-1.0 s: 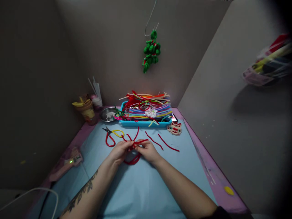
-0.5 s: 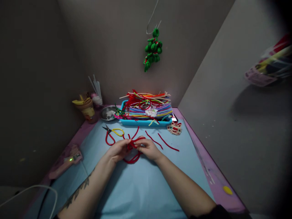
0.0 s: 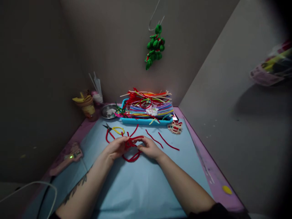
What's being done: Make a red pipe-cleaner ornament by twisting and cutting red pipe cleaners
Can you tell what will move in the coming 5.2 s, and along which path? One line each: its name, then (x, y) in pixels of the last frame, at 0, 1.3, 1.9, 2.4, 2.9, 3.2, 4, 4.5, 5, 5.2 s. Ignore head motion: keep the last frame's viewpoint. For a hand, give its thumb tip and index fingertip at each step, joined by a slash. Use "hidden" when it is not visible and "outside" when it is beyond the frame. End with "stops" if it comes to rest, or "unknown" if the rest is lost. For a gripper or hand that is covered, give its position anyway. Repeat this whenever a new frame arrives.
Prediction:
red pipe-cleaner star frame: (130, 141) (136, 140) (138, 136) (137, 137) (136, 138) (135, 139) (133, 140) (133, 140) (133, 139) (136, 140)
right hand: (137, 147)/(133, 143) (136, 142)/(138, 144) (138, 138)/(139, 140) (136, 141)/(136, 142) (134, 142)/(133, 143) (134, 144)/(133, 144) (135, 146)/(134, 146) (137, 145)/(136, 147) (142, 139)/(135, 142) (136, 145)/(136, 146)

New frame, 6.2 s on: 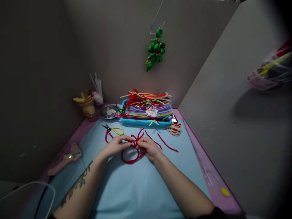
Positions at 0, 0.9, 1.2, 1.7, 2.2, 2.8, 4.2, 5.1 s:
red pipe-cleaner star frame: (136, 141) (135, 136) (135, 136) (133, 137) (129, 135) (131, 139) (130, 136) (137, 138)
left hand: (132, 145)/(132, 142) (135, 137)/(133, 141) (135, 137)/(132, 142) (132, 135)/(131, 138) (129, 134)/(127, 136) (130, 135)/(128, 137) (128, 135)/(125, 139) (134, 140)/(134, 139)
right hand: (137, 143)/(138, 144) (135, 143)/(134, 141) (134, 142)/(134, 143) (135, 143)/(133, 142) (136, 143)/(135, 145) (134, 146)/(133, 148) (144, 136)/(140, 136) (137, 140)/(137, 142)

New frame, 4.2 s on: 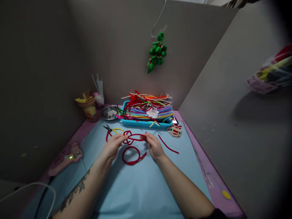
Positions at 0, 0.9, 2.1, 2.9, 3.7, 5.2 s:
red pipe-cleaner star frame: (131, 137) (138, 139) (132, 142) (132, 142) (135, 138) (133, 142)
left hand: (129, 136)/(126, 140) (135, 141)/(136, 140) (131, 137)/(129, 139) (132, 137)/(130, 140) (136, 139)/(135, 144) (132, 137)/(130, 141)
right hand: (146, 137)/(141, 137) (139, 141)/(138, 144) (138, 145)/(136, 147) (137, 149)/(134, 147) (136, 144)/(134, 145) (133, 149)/(130, 150)

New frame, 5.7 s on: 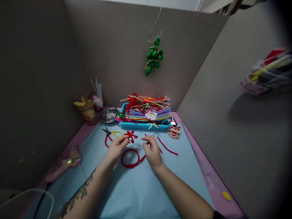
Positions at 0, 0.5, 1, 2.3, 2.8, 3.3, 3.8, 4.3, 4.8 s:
red pipe-cleaner star frame: (130, 136) (139, 140) (139, 139) (136, 141) (137, 146) (137, 145) (137, 143) stops
left hand: (130, 139)/(130, 137) (134, 144)/(137, 143) (134, 144)/(135, 140) (133, 143)/(133, 145) (136, 148)/(134, 152) (130, 142)/(131, 139) (137, 145)/(136, 151) (136, 145)/(135, 148) (132, 143)/(129, 137)
right hand: (145, 143)/(141, 140) (142, 143)/(140, 145) (142, 142)/(140, 144) (144, 142)/(141, 143) (143, 143)/(140, 145) (142, 144)/(140, 144) (143, 146)/(138, 146) (138, 146)/(136, 144) (137, 145)/(139, 147)

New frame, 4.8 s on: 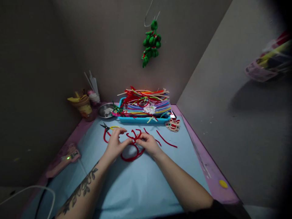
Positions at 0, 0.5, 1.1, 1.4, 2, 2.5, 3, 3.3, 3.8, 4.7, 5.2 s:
red pipe-cleaner star frame: (136, 137) (136, 147) (142, 133) (142, 131) (137, 134) (137, 134) (136, 135) (133, 136) (131, 138) (136, 137) (136, 137)
red pipe-cleaner ring: (130, 152) (127, 150) (129, 135) (130, 134) (133, 134) (136, 136) (135, 135) (132, 136) (130, 138) (135, 139) (136, 139)
left hand: (130, 138)/(127, 133) (124, 141)/(122, 144) (124, 130)/(120, 134) (128, 132)/(126, 131) (129, 133)/(129, 133) (132, 137)/(130, 133) (129, 135)/(129, 134) (127, 133)/(126, 138) (126, 132)/(125, 137) (134, 142)/(134, 145) (135, 142)/(134, 144)
right hand: (135, 140)/(137, 142) (140, 144)/(137, 144) (146, 135)/(143, 131) (144, 136)/(142, 135) (139, 137)/(141, 139) (140, 138)/(143, 140) (139, 138)/(138, 138) (136, 141)/(135, 140) (133, 144)/(133, 144) (139, 142)/(132, 139) (138, 140)/(133, 138)

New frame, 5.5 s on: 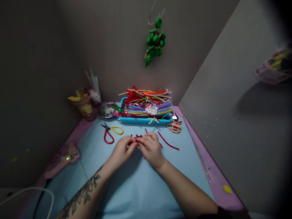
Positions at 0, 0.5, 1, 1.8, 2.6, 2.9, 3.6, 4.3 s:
red pipe-cleaner star frame: (137, 138) (137, 137) (137, 146) (138, 148) (137, 139) (139, 142) (137, 139) (139, 148)
red pipe-cleaner ring: (137, 141) (137, 140) (136, 147) (138, 150) (137, 142) (138, 145) (138, 141) (139, 151)
right hand: (140, 142)/(135, 139) (140, 141)/(135, 142) (139, 143)/(135, 143) (140, 144)/(138, 147) (139, 141)/(139, 145) (141, 140)/(138, 141) (141, 143)/(138, 145) (141, 146)/(136, 146)

